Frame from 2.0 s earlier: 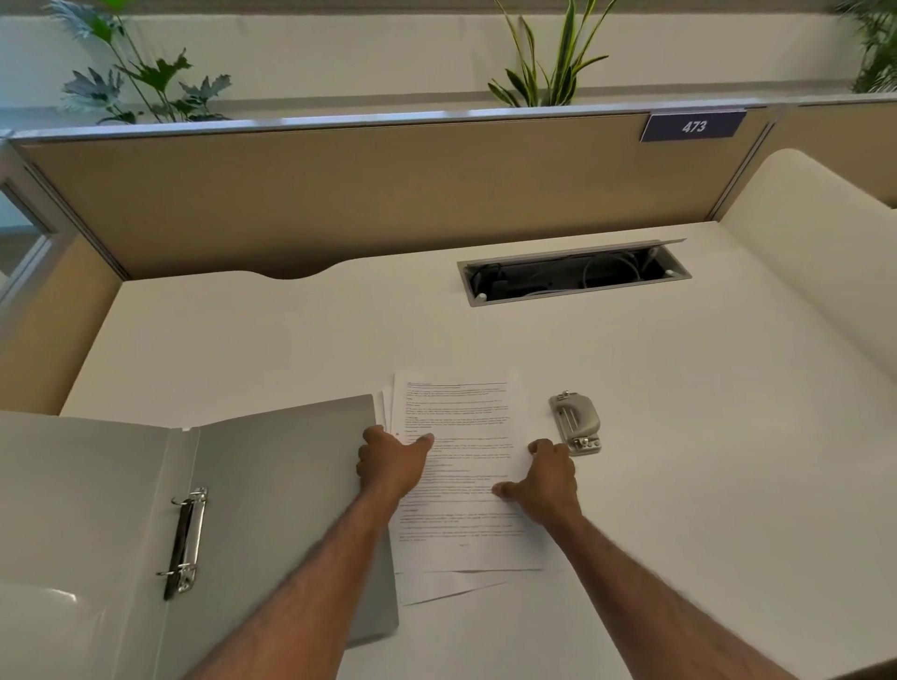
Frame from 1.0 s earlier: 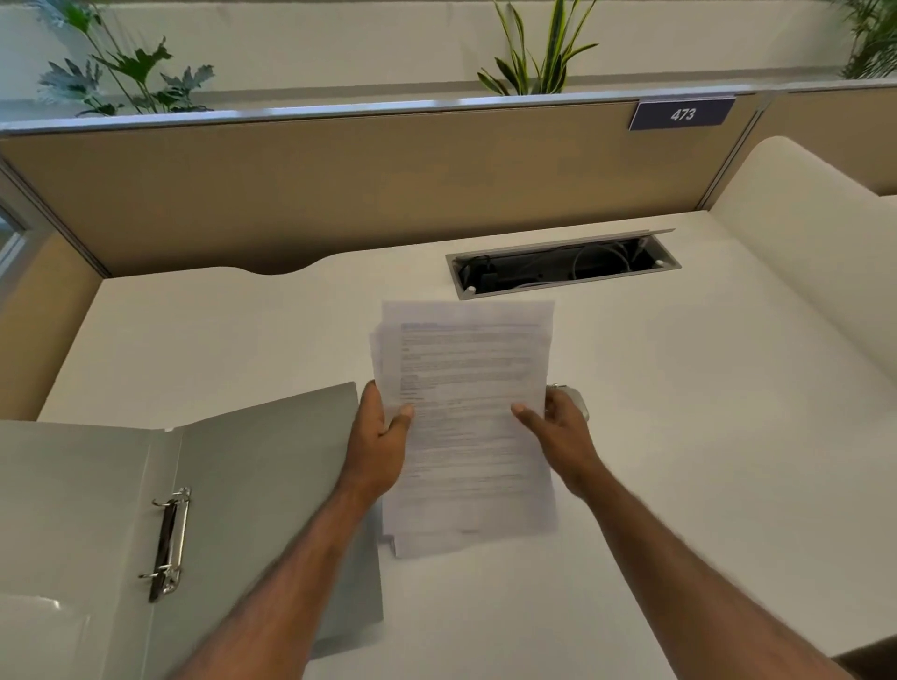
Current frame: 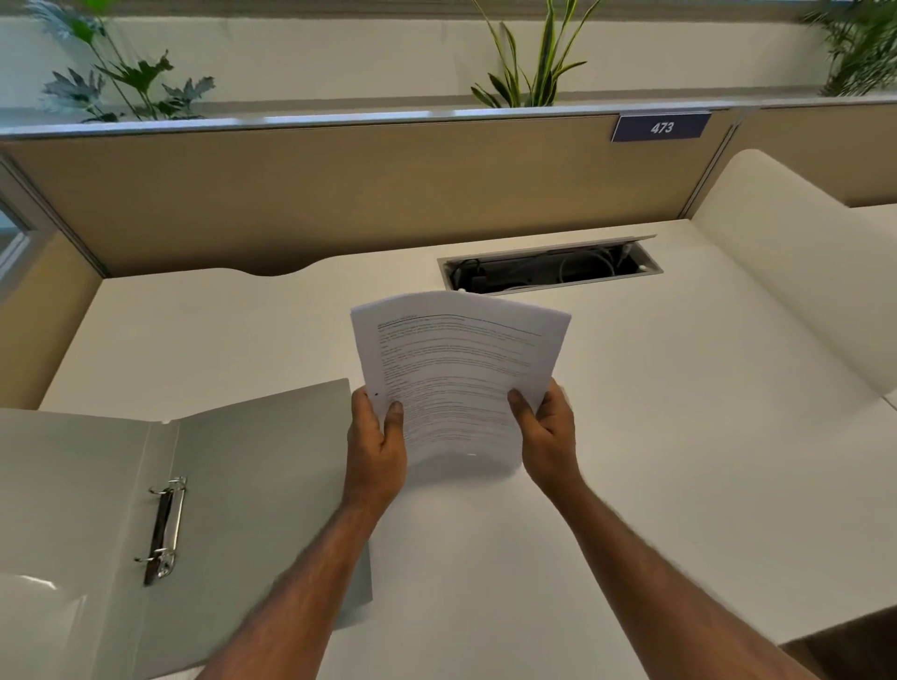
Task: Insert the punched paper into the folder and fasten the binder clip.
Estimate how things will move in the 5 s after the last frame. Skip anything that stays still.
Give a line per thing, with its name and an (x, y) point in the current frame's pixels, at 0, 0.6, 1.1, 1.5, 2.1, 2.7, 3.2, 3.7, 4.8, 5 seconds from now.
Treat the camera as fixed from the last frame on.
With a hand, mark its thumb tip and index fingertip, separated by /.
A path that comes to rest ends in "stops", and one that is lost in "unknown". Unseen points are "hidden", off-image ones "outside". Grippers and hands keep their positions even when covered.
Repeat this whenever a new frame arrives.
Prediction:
stack of punched printed papers: (458, 379) (457, 392) (387, 428) (282, 475) (240, 490) (247, 493) (239, 490) (244, 494) stops
left hand: (396, 402)/(390, 389) (386, 404)/(388, 400) (296, 454)/(308, 460) (191, 528)/(191, 516) (155, 534)/(153, 518) (163, 545)/(151, 529) (166, 533)/(164, 483) (175, 522)/(171, 475) (158, 542)/(162, 514) (157, 541)/(158, 512)
right hand: (513, 392)/(514, 373) (513, 400)/(505, 391) (447, 421)/(438, 412) (337, 454)/(332, 447) (291, 459)/(284, 457) (296, 463)/(291, 457) (287, 456)/(280, 454) (290, 462)/(282, 457) (303, 467)/(301, 460) (296, 463)/(294, 458)

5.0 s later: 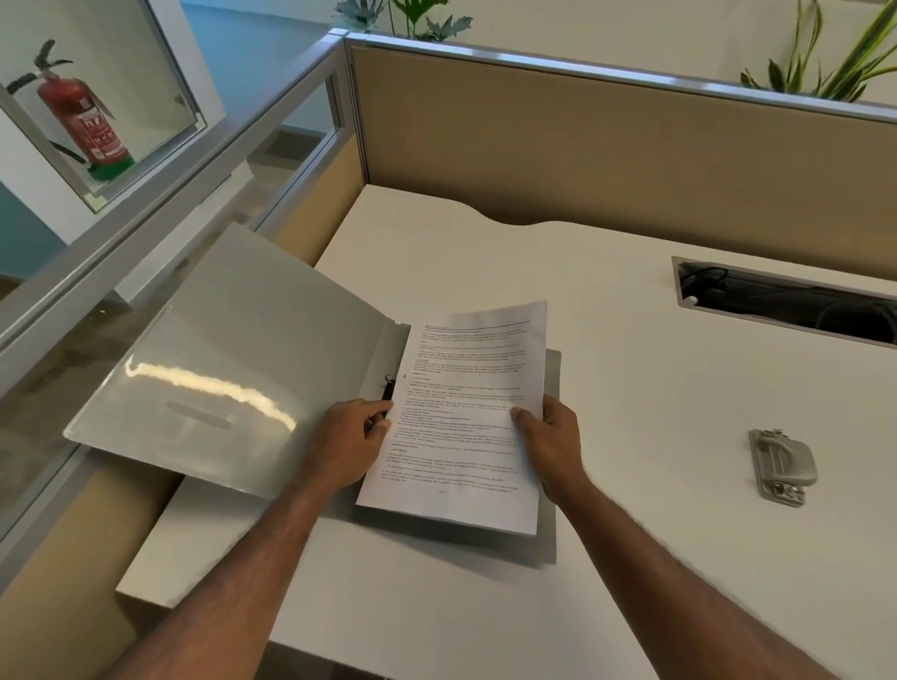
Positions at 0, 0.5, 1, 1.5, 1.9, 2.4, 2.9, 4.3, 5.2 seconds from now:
left hand: (386, 420)/(388, 397) (404, 400)/(400, 370) (413, 380)/(401, 377) (386, 409)/(383, 403) (400, 427)/(391, 425) (398, 425)/(375, 449) (401, 424)/(377, 452) (398, 421)/(385, 448) (391, 409)/(380, 396)
right hand: (517, 407)/(514, 401) (516, 401)/(512, 395) (515, 393)/(510, 392) (517, 409)/(515, 404) (512, 411)/(512, 409) (512, 437)/(534, 413) (510, 434)/(544, 411) (481, 456)/(523, 407) (481, 456)/(523, 407)

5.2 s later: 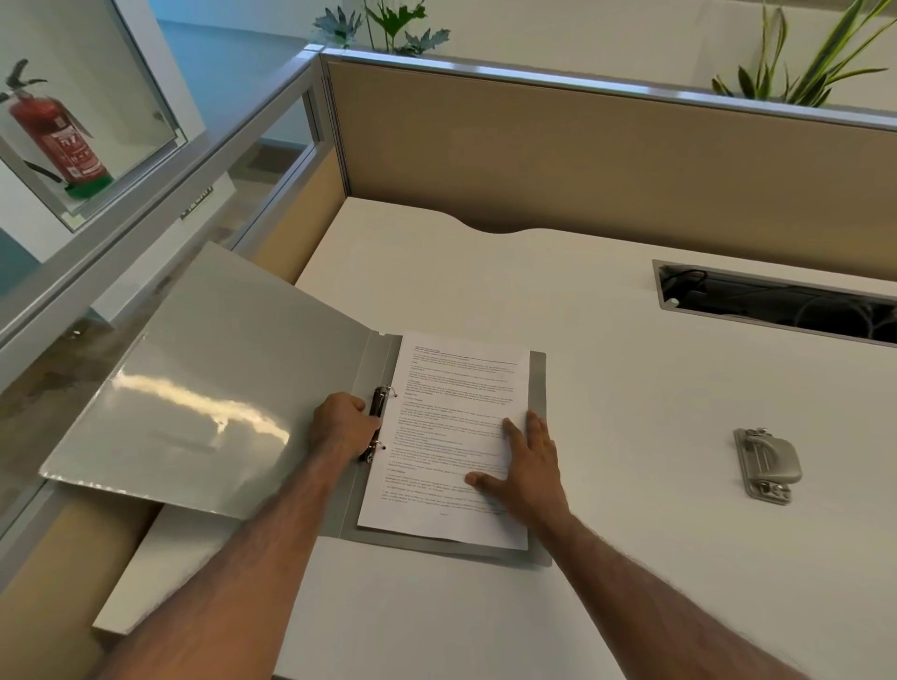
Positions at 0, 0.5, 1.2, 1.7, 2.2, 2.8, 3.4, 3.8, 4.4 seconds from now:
stack of punched printed papers: (453, 437) (453, 437) (453, 437) (454, 440) (452, 436) (405, 430) (396, 429) (397, 429) (404, 431)
left hand: (377, 423)/(366, 410) (394, 415)/(389, 410) (388, 424)/(392, 418) (389, 422)/(389, 409) (477, 412)/(473, 434) (294, 393)/(288, 410) (253, 381)/(242, 384) (267, 389)/(246, 366) (405, 408)/(392, 431)
right hand: (470, 468)/(510, 416) (469, 468)/(509, 416) (468, 470)/(513, 414) (507, 446)/(523, 438) (491, 426)/(468, 420) (477, 477)/(527, 461) (512, 473)/(526, 455) (488, 448)/(502, 434) (471, 454)/(485, 434)

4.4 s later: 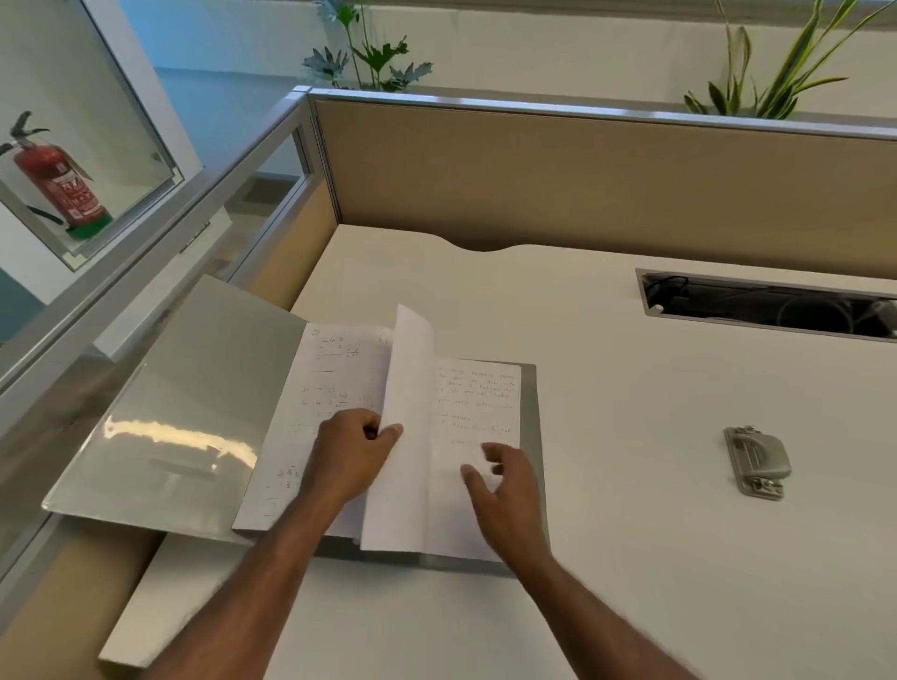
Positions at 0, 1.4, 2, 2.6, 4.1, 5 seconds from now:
stack of punched printed papers: (399, 446) (387, 445) (384, 444) (389, 444) (344, 433) (316, 428)
left hand: (399, 423)/(388, 446) (457, 432)/(440, 451) (458, 450)/(445, 470) (289, 411)/(278, 427) (428, 429)/(428, 436) (239, 413)/(232, 406)
right hand: (466, 465)/(479, 445) (504, 442)/(486, 435) (485, 459)/(464, 454) (462, 489)/(526, 475) (496, 438)/(457, 437) (462, 507)/(479, 461)

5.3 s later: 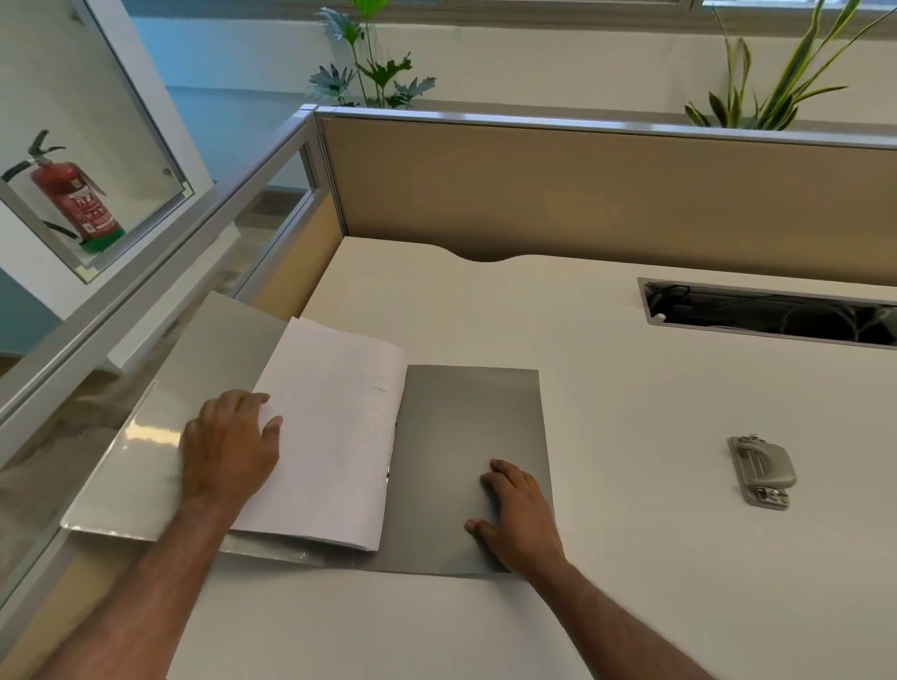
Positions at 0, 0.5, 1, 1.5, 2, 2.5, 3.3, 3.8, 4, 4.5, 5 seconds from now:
stack of punched printed papers: (322, 437) (329, 442) (320, 442) (382, 450) (449, 458) (454, 462) stops
black binder clip bar: hidden hidden hidden hidden (375, 443) (379, 433) (389, 437) (389, 447) stops
left hand: (273, 423)/(258, 404) (366, 451)/(324, 398) (342, 421)/(283, 382) (387, 443)/(346, 398) (485, 496)/(459, 419) (365, 437)/(368, 435) (394, 444)/(384, 437) (400, 448)/(392, 448) (401, 449)/(393, 450) (404, 448)/(394, 455) (392, 463)/(386, 444)
right hand: (466, 517)/(482, 470) (464, 517)/(482, 470) (461, 493)/(483, 462) (467, 470)/(486, 454) (486, 422)/(484, 414) (493, 451)/(510, 434) (514, 465)/(515, 441) (507, 473)/(524, 437) stops

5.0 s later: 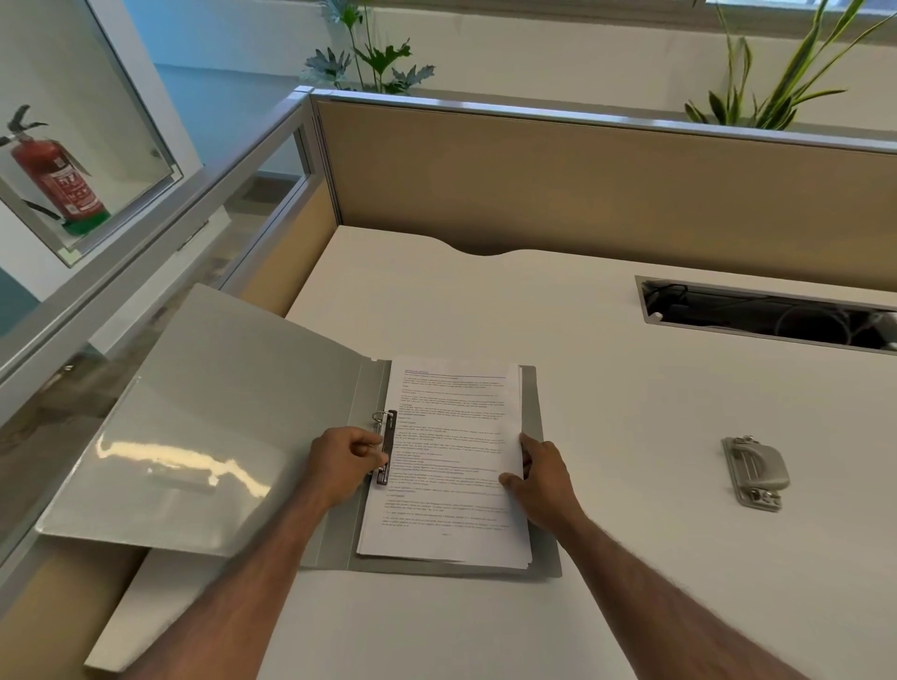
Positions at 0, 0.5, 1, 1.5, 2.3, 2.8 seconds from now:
gray ring binder folder: (310, 449) (310, 449) (310, 449) (354, 440) (459, 453) (455, 467)
left hand: (384, 459)/(378, 440) (394, 454)/(392, 460) (240, 406)/(175, 374) (243, 336)/(236, 296) (489, 464)/(466, 403) (491, 511)/(463, 436)
right hand: (501, 472)/(521, 434) (502, 473)/(519, 434) (489, 482)/(517, 441) (488, 485)/(516, 443) (560, 433)/(540, 431) (500, 529)/(528, 466)

